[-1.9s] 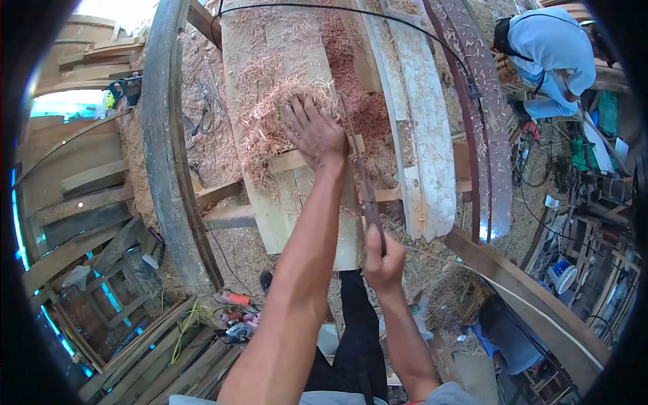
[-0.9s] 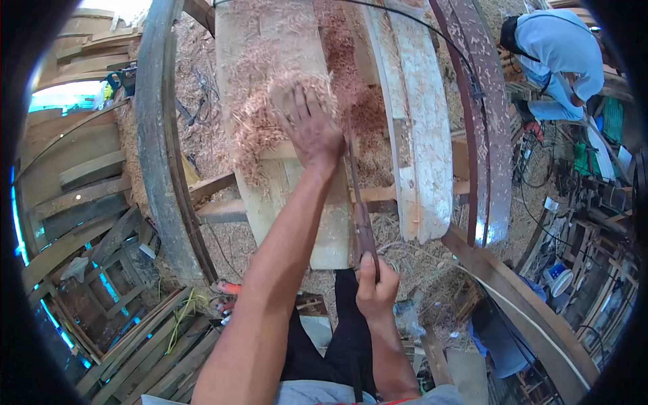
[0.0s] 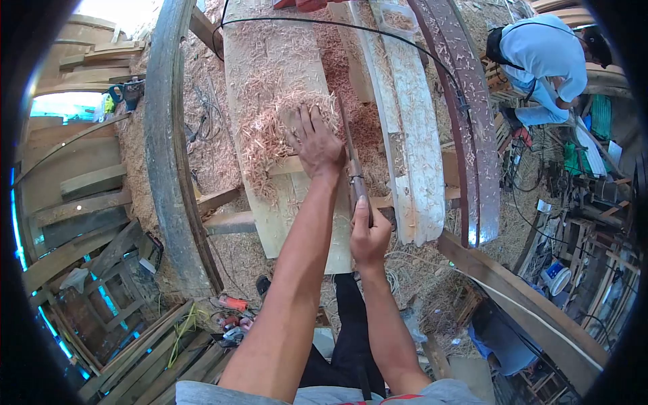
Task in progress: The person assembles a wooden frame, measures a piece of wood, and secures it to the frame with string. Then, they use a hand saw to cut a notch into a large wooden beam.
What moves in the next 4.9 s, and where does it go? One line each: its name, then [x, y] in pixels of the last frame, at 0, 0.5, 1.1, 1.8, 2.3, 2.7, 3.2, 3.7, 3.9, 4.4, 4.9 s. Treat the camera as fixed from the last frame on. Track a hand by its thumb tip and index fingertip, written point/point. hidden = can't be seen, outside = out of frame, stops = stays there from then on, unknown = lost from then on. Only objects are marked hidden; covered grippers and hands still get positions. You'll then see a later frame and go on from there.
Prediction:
hand saw with brown wooden handle: [355, 170] [353, 161] [358, 172] [369, 195] [361, 162] [367, 169] [360, 155] [356, 138] [351, 135] [352, 152] [374, 201]
short pale wooden strip: [312, 162] [307, 164] [316, 167] [315, 163] [316, 161] [320, 163] [318, 166] [313, 166] [315, 169] [308, 170] [331, 209]
left hand: [325, 126]/[312, 106] [331, 130]/[312, 108] [315, 131]/[289, 125] [314, 129]/[290, 122] [315, 131]/[292, 124] [318, 129]/[294, 120] [317, 128]/[292, 119] [317, 132]/[292, 123] [315, 129]/[290, 122] [340, 152]/[325, 126] [351, 219]/[350, 191]
right hand: [359, 202]/[353, 217] [363, 162]/[361, 193] [359, 198]/[358, 214] [379, 239]/[377, 258] [374, 194]/[369, 224] [385, 201]/[379, 235] [373, 177]/[367, 210] [369, 155]/[359, 184] [367, 142]/[363, 171] [368, 183]/[357, 202] [395, 248]/[382, 263]

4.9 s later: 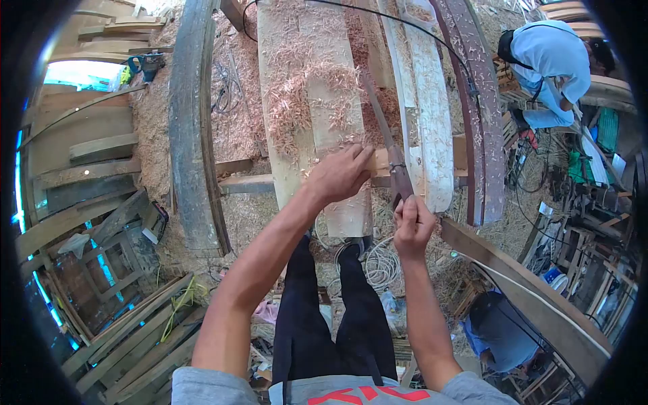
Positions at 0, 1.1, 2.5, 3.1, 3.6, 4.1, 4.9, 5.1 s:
hand saw with brown wooden handle: [394, 154] [401, 222] [396, 163] [393, 144] [390, 147] [384, 147] [392, 144] [392, 151]
short pale wooden strip: [352, 163] [345, 159] [345, 148] [345, 150] [343, 152] stops
left hand: [370, 174]/[371, 148] [362, 136]/[340, 111] [352, 122]/[327, 102] stops
right hand: [412, 198]/[398, 214] [398, 268]/[391, 277] [408, 195]/[407, 221] [401, 162]/[398, 187] [400, 172]/[394, 199] [394, 183]/[387, 198] [407, 168]/[399, 190] [405, 177]/[391, 195]

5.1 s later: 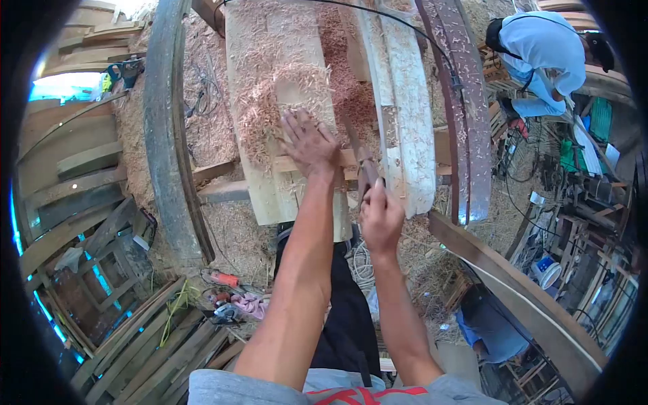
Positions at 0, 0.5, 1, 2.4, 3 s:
hand saw with brown wooden handle: [363, 159] [374, 193] [360, 221] [361, 189] [368, 205]
left hand: [320, 125]/[298, 109] [322, 126]/[301, 108] [348, 165]/[343, 132] [344, 161]/[337, 131] [342, 158]/[335, 129]
right hand: [377, 187]/[364, 205] [384, 242]/[374, 255] [364, 252]/[359, 260] [365, 223]/[361, 236] [373, 237]/[370, 253]

